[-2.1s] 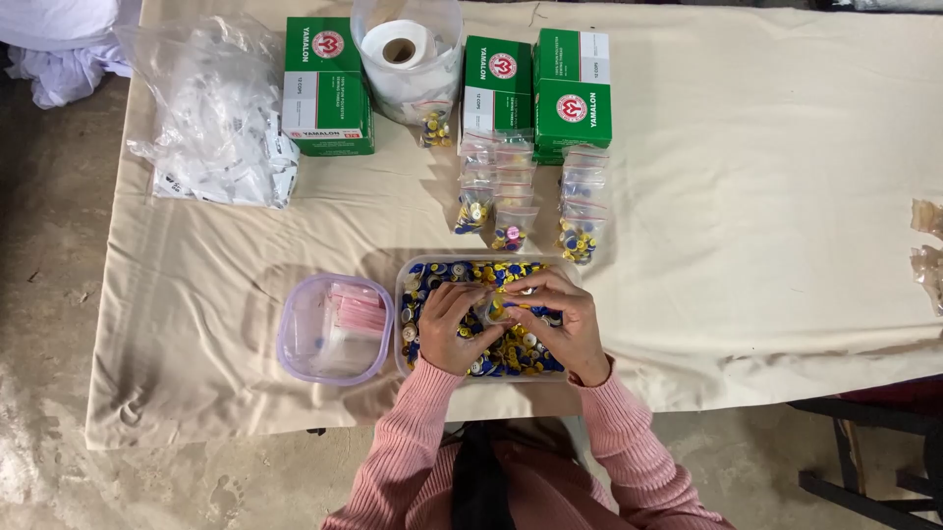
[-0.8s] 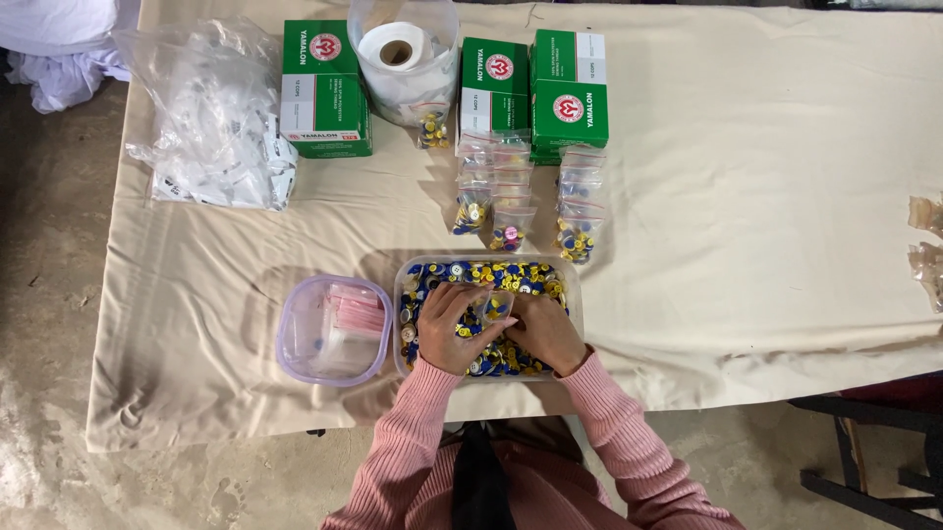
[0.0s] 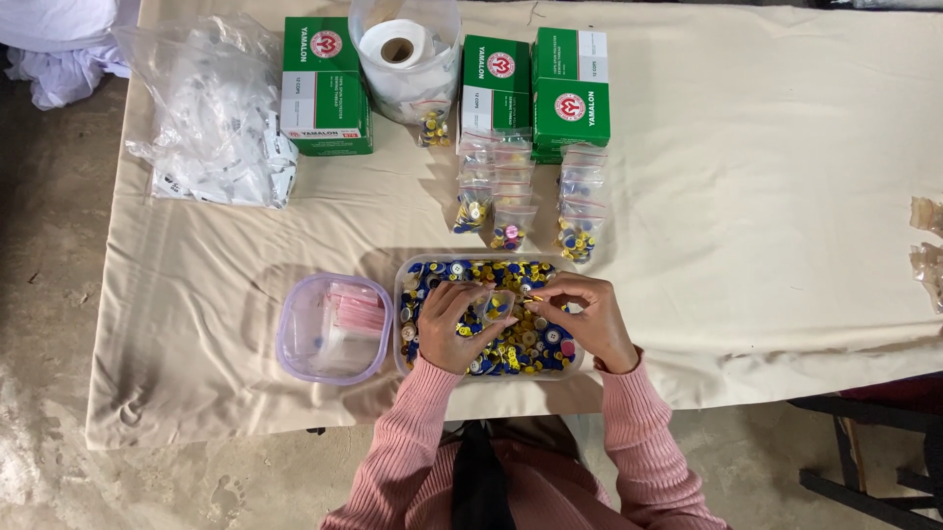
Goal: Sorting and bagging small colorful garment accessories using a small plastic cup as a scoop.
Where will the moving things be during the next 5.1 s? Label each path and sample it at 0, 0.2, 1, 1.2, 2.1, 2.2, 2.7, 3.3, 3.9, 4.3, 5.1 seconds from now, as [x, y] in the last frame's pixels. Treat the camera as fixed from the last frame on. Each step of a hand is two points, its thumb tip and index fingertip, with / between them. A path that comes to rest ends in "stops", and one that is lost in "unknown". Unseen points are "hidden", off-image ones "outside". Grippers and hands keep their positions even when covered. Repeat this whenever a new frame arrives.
small clear zip bag of buttons: [497, 306] [499, 307] [495, 306] [493, 306] [494, 314] [499, 315] [432, 256] [432, 133] [434, 132] stops
left hand: [511, 310]/[493, 290] [509, 311]/[493, 291] [510, 309]/[495, 291] [506, 309]/[490, 293] [482, 297]/[484, 313] [490, 303]/[487, 313] [422, 244]/[419, 241] [422, 129]/[418, 122] [434, 158]/[420, 149] [380, 213]/[375, 205] [329, 350]/[329, 347]
right hand: [530, 304]/[526, 293] [522, 311]/[521, 299] [493, 313]/[495, 292] [490, 321]/[498, 282] [505, 311]/[512, 316] [499, 307]/[491, 298] [543, 285]/[534, 280] [546, 299]/[534, 299] [546, 299]/[535, 300] [558, 306]/[549, 303] [569, 317]/[560, 311]

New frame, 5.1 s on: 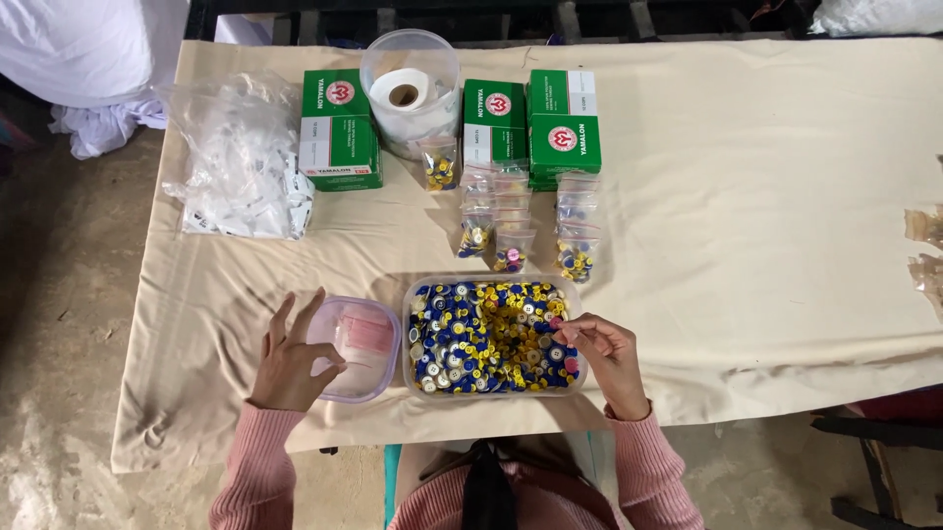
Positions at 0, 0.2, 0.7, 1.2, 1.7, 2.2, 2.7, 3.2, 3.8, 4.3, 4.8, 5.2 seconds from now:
small clear zip bag: hidden [350, 359] [493, 379] [507, 352] [498, 362] [478, 324] [498, 346] [508, 340] [468, 314] [473, 313] [510, 326] [506, 324]
left hand: [341, 367]/[341, 364] [332, 365]/[324, 364] [510, 398]/[504, 394] [488, 369]/[495, 365] [508, 378]/[500, 382] [493, 348]/[492, 353] [469, 344]/[474, 338] [520, 352]/[517, 324] [485, 319]/[464, 294] [493, 320]/[469, 293] [519, 334]/[504, 308] [518, 331]/[505, 305]
right hand: [566, 330]/[557, 325] [570, 331]/[561, 325] [505, 363]/[504, 339] [518, 345]/[531, 313] [509, 366]/[499, 374] [506, 347]/[498, 342] [523, 347]/[520, 346] [513, 347]/[516, 339] [508, 362]/[506, 359] [480, 371]/[479, 363] [521, 316]/[519, 307] [517, 316]/[514, 312]

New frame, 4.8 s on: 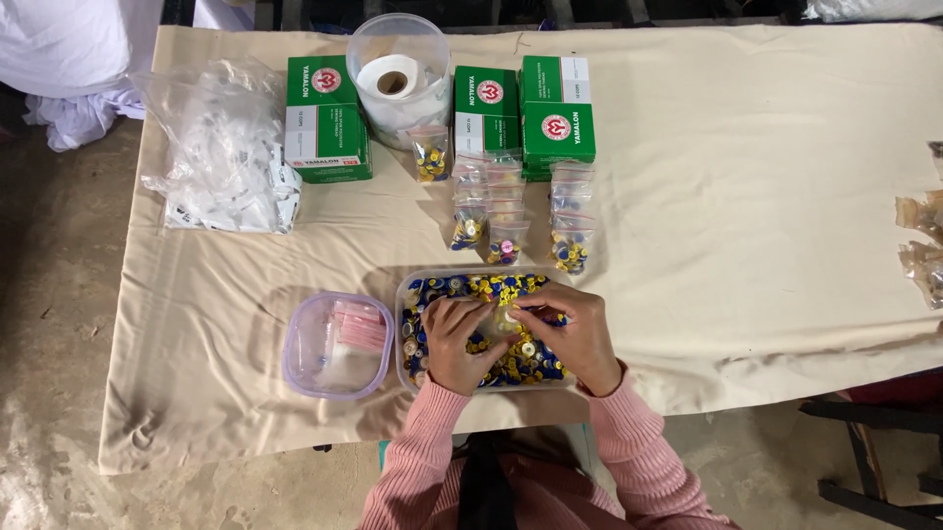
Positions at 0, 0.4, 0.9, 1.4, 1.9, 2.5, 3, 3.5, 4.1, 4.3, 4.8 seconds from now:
right hand: [513, 309]/[511, 300] [510, 310]/[507, 305] [508, 307]/[501, 300] [501, 305]/[495, 296] [504, 309]/[491, 300] [519, 311]/[512, 308] [508, 329]/[508, 322] [528, 310]/[528, 292] [514, 316]/[513, 298] [511, 316]/[510, 299] [505, 320]/[501, 302]

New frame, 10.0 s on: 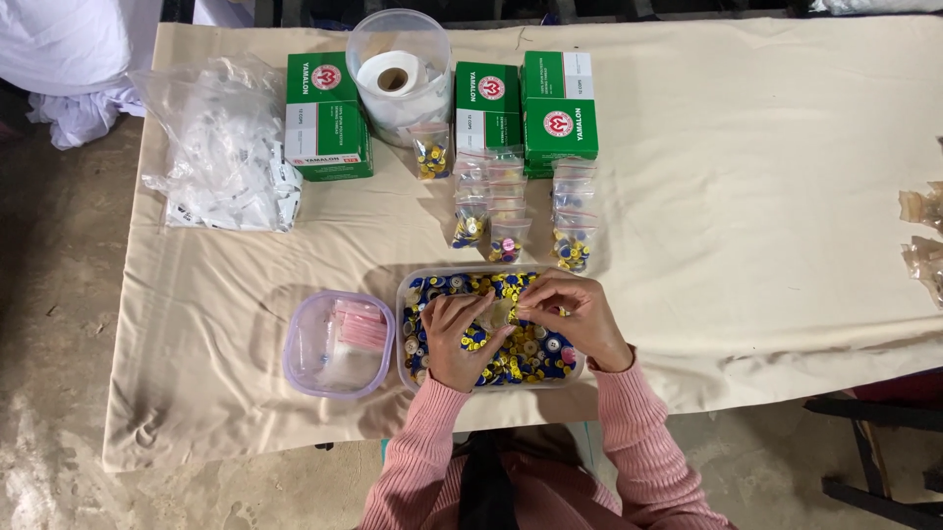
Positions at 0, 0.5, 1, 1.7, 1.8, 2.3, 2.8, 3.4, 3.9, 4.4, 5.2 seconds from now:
right hand: [516, 314]/[518, 303] [511, 307]/[504, 301] [522, 311]/[518, 304] [505, 331]/[519, 339] [501, 331]/[519, 338] [521, 314]/[519, 307] [515, 311]/[508, 305] [511, 310]/[498, 303] [522, 302]/[518, 294] [512, 319]/[509, 319] [511, 309]/[502, 300]

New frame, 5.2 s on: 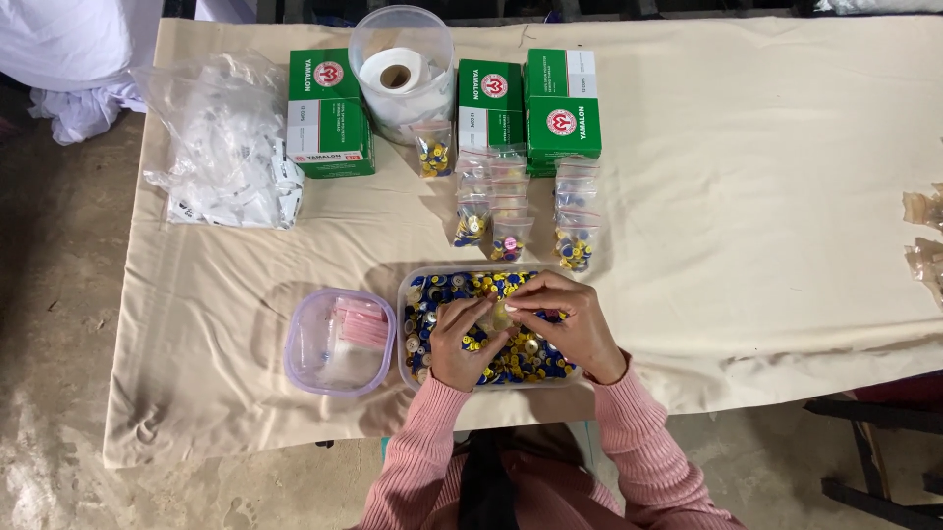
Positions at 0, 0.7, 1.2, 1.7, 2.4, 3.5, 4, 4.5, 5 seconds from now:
right hand: [512, 308]/[503, 299] [529, 315]/[525, 308] [512, 326]/[509, 318] [506, 328]/[515, 329] [523, 318]/[521, 308] [515, 319]/[507, 309] [497, 297]/[492, 291] [498, 314]/[492, 297] [526, 321]/[525, 307]

